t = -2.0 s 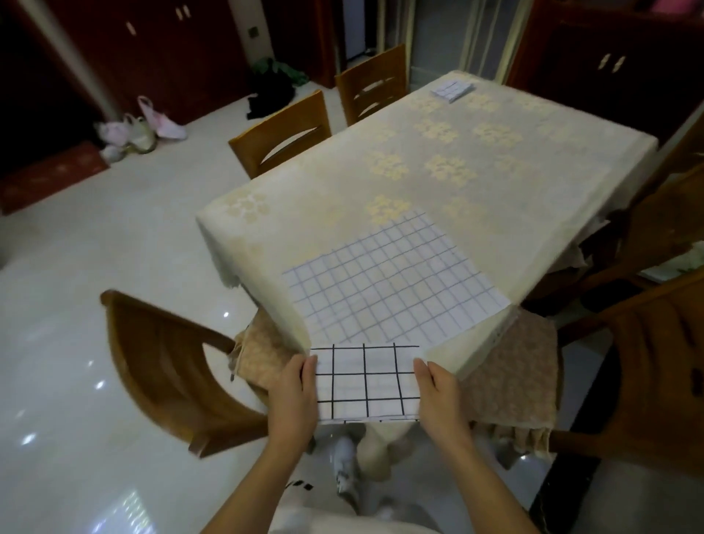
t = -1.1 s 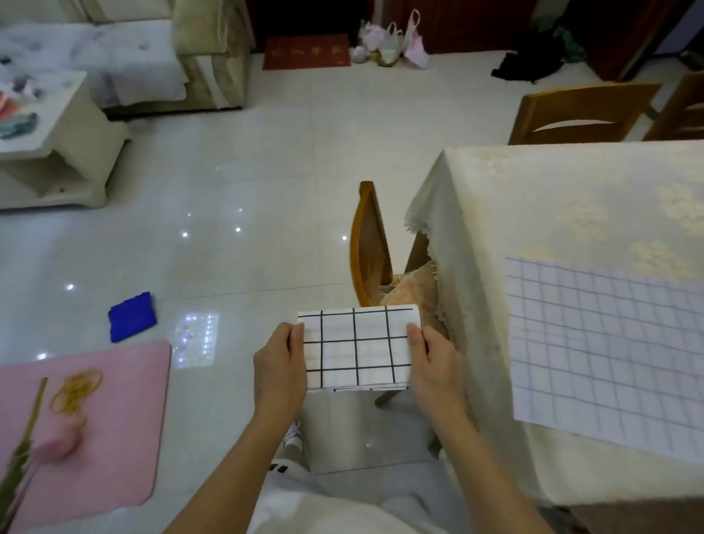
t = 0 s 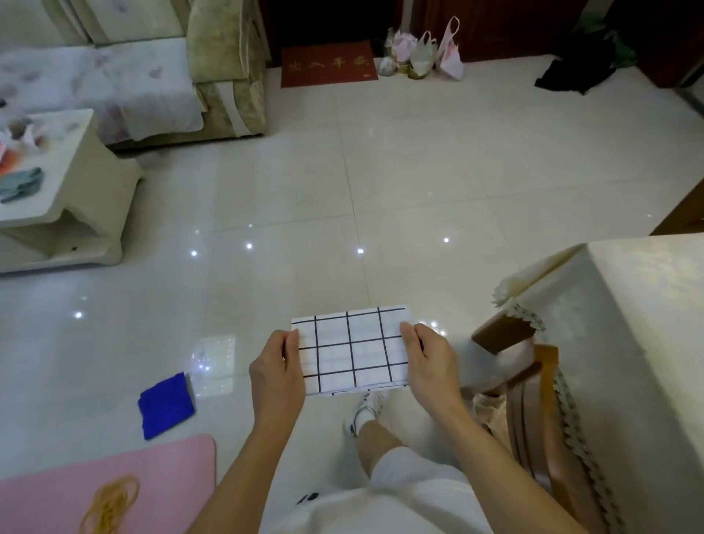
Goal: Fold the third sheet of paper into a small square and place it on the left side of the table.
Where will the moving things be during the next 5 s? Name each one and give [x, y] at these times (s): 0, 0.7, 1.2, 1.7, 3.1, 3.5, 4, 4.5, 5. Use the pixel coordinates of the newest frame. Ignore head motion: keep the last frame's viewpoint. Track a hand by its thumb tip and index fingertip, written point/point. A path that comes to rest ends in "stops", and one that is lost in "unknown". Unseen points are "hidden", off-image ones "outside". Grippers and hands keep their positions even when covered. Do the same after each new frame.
folded white grid-patterned sheet: [351, 350] [438, 191] [485, 116] [522, 74] outside outside outside outside outside
left hand: [291, 334]/[300, 357] [399, 164]/[398, 182] [458, 92]/[453, 105] [502, 50]/[494, 59] outside outside outside outside outside
right hand: [406, 326]/[412, 358] [485, 189]/[488, 207] [528, 120]/[524, 132] [561, 76]/[548, 96] outside outside outside outside outside

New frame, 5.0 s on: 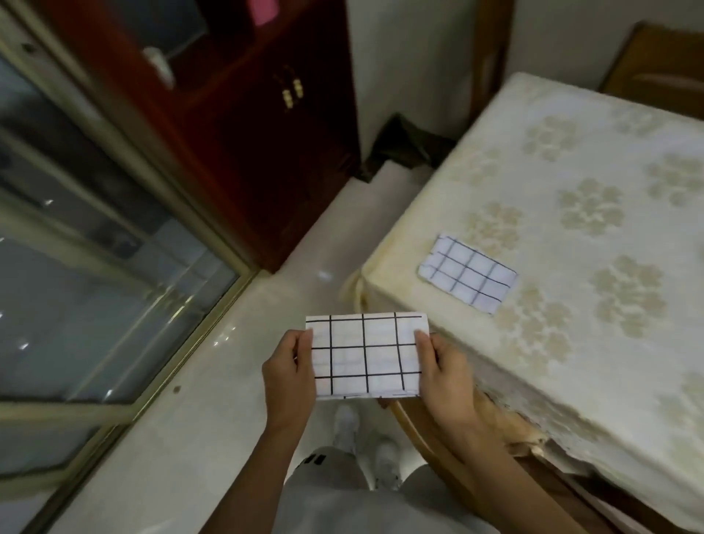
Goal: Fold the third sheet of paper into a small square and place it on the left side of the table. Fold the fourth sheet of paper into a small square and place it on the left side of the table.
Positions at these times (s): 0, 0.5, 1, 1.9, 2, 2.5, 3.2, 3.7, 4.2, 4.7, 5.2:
folded white grid-patterned sheet: [366, 356] [437, 325] [439, 306] [468, 272] stops
left hand: [307, 336]/[315, 352] [397, 285]/[391, 306] [404, 275]/[406, 281] [436, 244]/[437, 245] [435, 244]/[437, 246] [430, 233]/[432, 228] [436, 293]/[441, 266] [457, 300]/[465, 275] [528, 384]/[548, 357] outside/[687, 507] outside
right hand: [420, 335]/[415, 363] [494, 330]/[486, 357] [490, 311]/[479, 333] [515, 284]/[507, 294] [513, 284]/[506, 294] [531, 286]/[537, 285] [461, 308]/[489, 285] [501, 344]/[535, 329] [592, 490]/[646, 494] outside outside

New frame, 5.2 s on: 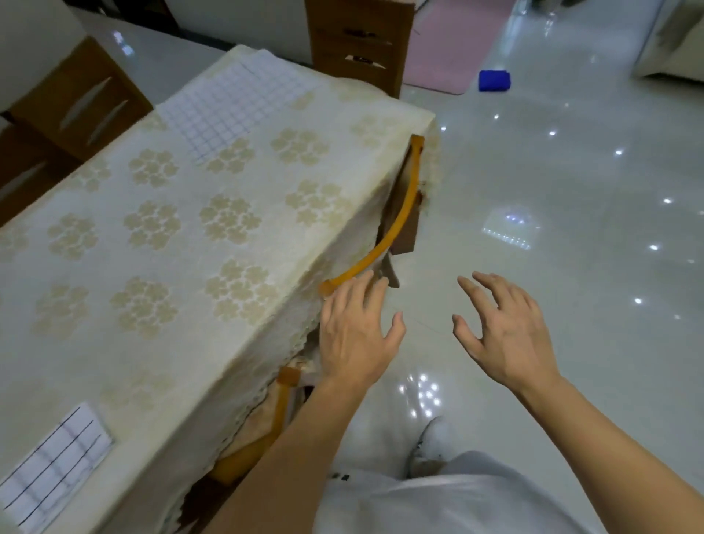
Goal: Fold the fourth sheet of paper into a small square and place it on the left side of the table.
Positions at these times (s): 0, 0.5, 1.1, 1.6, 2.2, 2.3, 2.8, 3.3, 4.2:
left hand: [394, 312]/[379, 283] [484, 240]/[471, 215] [493, 122]/[483, 108] [504, 75]/[491, 61] outside outside outside outside outside
right hand: [460, 318]/[468, 285] [542, 257]/[549, 235] [545, 130]/[552, 118] [542, 77]/[547, 69] outside outside outside outside outside

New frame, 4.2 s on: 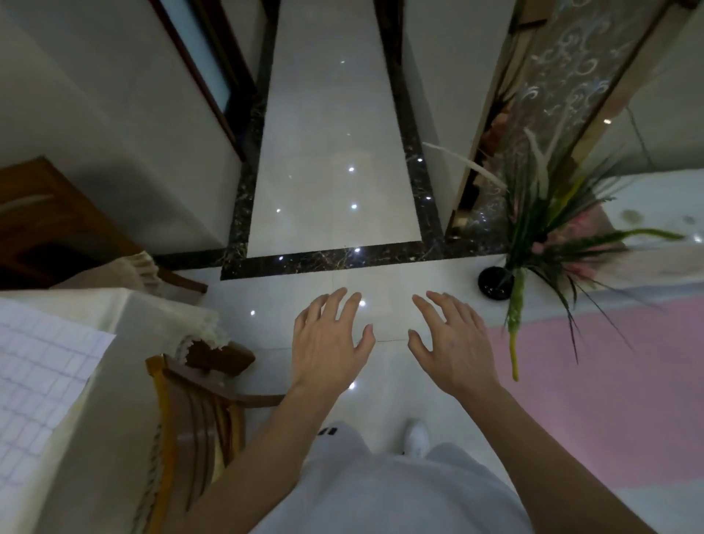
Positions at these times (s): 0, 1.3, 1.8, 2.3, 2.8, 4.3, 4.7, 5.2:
white grid-patterned sheet: [39, 380] [39, 380] [39, 380] [39, 380] [6, 389] [36, 362] [56, 367] [65, 371]
left hand: [367, 326]/[353, 297] [103, 280]/[81, 283] [38, 383]/[7, 386] [48, 447]/[13, 448] [46, 451]/[30, 446] outside outside outside
right hand: [415, 333]/[422, 303] [133, 253]/[118, 243] [77, 310]/[60, 309] [81, 377]/[59, 377] [116, 352]/[72, 371] [9, 305]/outside [0, 326]/outside outside

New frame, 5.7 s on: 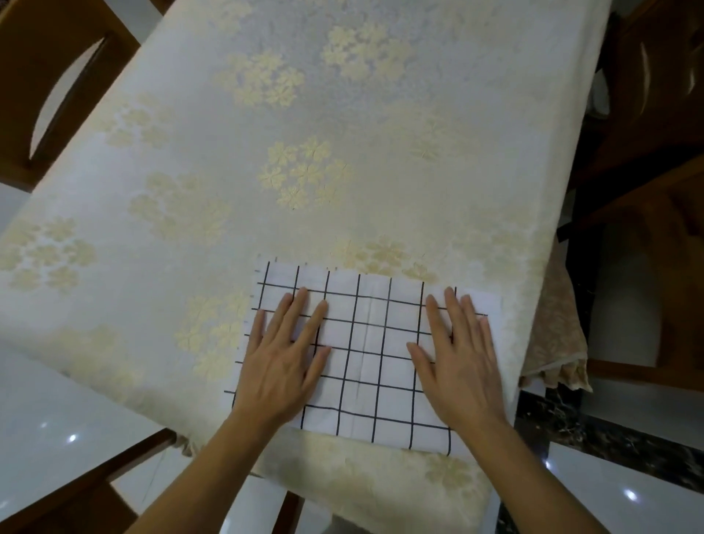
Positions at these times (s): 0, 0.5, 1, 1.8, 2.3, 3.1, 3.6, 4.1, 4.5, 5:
white grid-patterned sheet: [368, 356] [365, 355] [369, 354] [370, 355] [371, 356] [382, 356] [375, 354] [327, 337] [342, 343] [374, 346]
left hand: [325, 347]/[316, 304] [359, 396]/[347, 343] [334, 362]/[324, 310] [306, 360]/[280, 311] [299, 358]/[276, 311] [266, 368]/[236, 367] [260, 359]/[238, 358] [190, 334]/[181, 338] [231, 355]/[235, 356] [415, 429]/[414, 397]
right hand: [416, 344]/[435, 301] [356, 400]/[376, 344] [405, 401]/[436, 342] [413, 356]/[439, 304] [415, 361]/[441, 303] [269, 319]/[239, 314] [262, 332]/[247, 323] [204, 296]/[194, 287] [261, 277]/[247, 288] [429, 319]/[403, 322]

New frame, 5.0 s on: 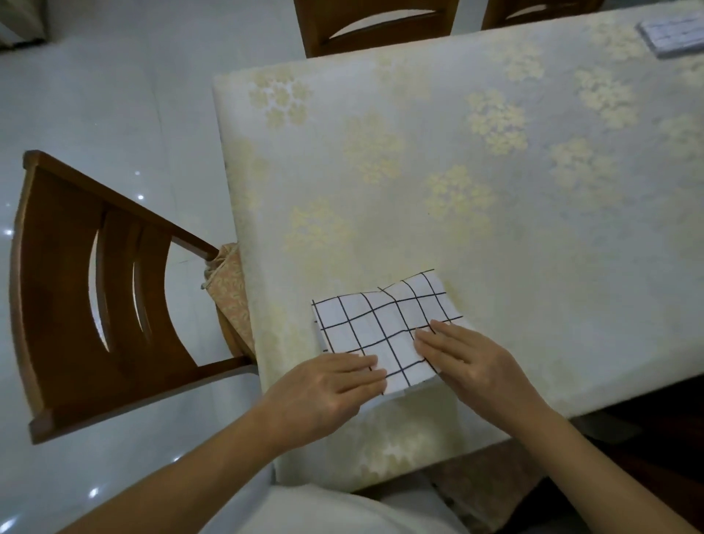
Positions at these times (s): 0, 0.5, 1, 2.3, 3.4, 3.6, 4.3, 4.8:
white grid-patterned sheet: [387, 336] [384, 344] [384, 346] [393, 348] [390, 341] [393, 344] [435, 351] [417, 361]
left hand: [365, 395]/[383, 381] [363, 397]/[373, 374] [378, 338]/[357, 292] [411, 324]/[445, 299] [441, 315]/[456, 313] [443, 317]/[456, 315] [453, 308]/[453, 303] [362, 348]/[404, 349]
right hand: [438, 357]/[421, 341] [415, 392]/[407, 358] [381, 325]/[391, 285] [449, 360]/[482, 342] [450, 331]/[462, 335] [453, 332]/[461, 335] [484, 349]/[476, 348] [409, 397]/[422, 364]

